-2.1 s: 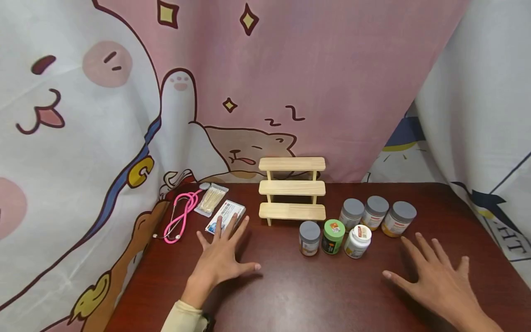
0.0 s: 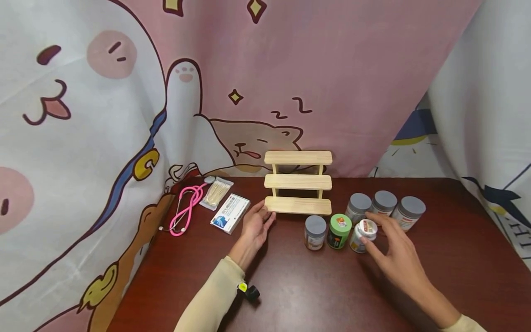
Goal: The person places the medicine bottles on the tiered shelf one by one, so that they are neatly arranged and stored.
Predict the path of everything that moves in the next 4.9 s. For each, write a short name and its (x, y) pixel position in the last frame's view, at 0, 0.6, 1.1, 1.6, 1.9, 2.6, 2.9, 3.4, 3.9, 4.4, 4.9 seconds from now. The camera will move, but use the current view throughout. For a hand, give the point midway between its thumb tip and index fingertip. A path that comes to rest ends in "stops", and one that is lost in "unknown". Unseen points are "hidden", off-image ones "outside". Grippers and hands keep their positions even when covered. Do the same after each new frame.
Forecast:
white medicine bottle: (363, 235) (363, 236) (364, 235) (367, 213) (353, 189) (312, 161) (299, 151) (282, 143) (278, 142) stops
right hand: (371, 228) (373, 228) (375, 228) (379, 208) (365, 181) (319, 150) (307, 139) (290, 133) (284, 132) (284, 133) (296, 146)

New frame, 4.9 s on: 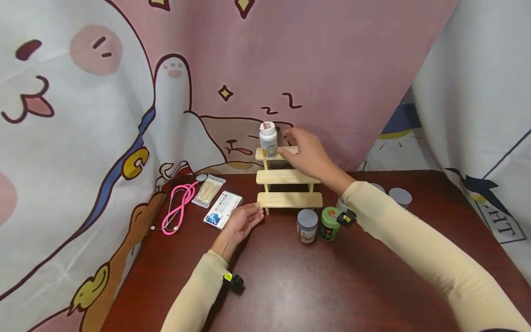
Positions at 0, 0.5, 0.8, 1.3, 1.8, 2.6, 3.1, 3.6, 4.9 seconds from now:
green medicine bottle: (329, 224) (329, 224) (329, 224) (329, 224) (330, 225) (331, 222) (335, 201) (327, 181) (294, 142)
right hand: (287, 142) (309, 181) (322, 200) (333, 216) (334, 218) (336, 214) (341, 192) (333, 170) (298, 130)

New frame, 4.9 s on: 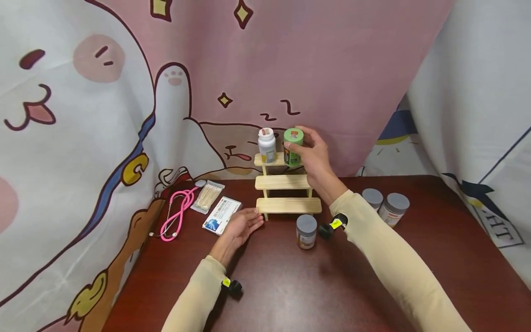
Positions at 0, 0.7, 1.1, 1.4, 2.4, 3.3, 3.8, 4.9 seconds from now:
right hand: (296, 135) (292, 134) (293, 132) (292, 132) (298, 138) (306, 194) (309, 220) (311, 223)

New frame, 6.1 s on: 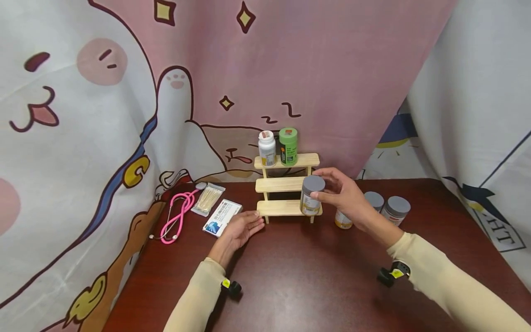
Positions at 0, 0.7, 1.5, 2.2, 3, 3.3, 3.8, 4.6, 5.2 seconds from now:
gray-lidded medicine bottle: (312, 196) (318, 157) (310, 148) stops
right hand: (319, 184) (326, 145) (317, 136) (316, 134) (324, 142) (337, 149) (369, 163) (396, 193) (396, 203)

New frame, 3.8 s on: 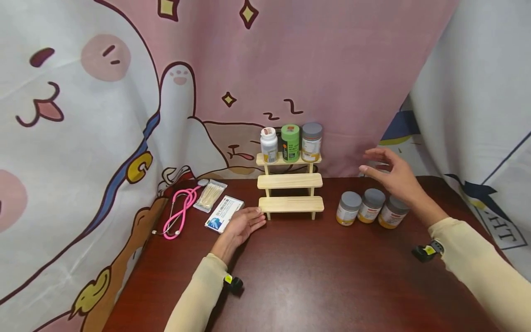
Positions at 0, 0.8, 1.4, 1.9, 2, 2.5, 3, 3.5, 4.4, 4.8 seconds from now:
gray-lidded medicine bottle: (392, 214) (392, 214) (395, 212) (394, 211) (394, 211) (398, 207) (405, 193) (399, 175) (332, 169) (304, 172)
right hand: (371, 160) (398, 191) (398, 200) (400, 202) (401, 203) (405, 198) (413, 184) (406, 166) (335, 159) (306, 163)

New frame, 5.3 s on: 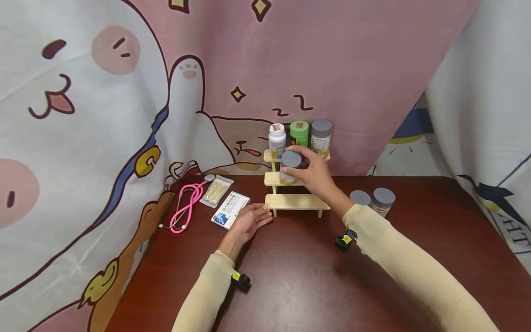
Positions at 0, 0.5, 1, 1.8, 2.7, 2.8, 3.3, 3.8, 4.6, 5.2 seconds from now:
gray-lidded medicine bottle: (290, 168) (282, 168) (280, 169) stops
right hand: (290, 159) (281, 159) (280, 157) (284, 157) (287, 158) (291, 157) (325, 161) (370, 171) (392, 194) (390, 197)

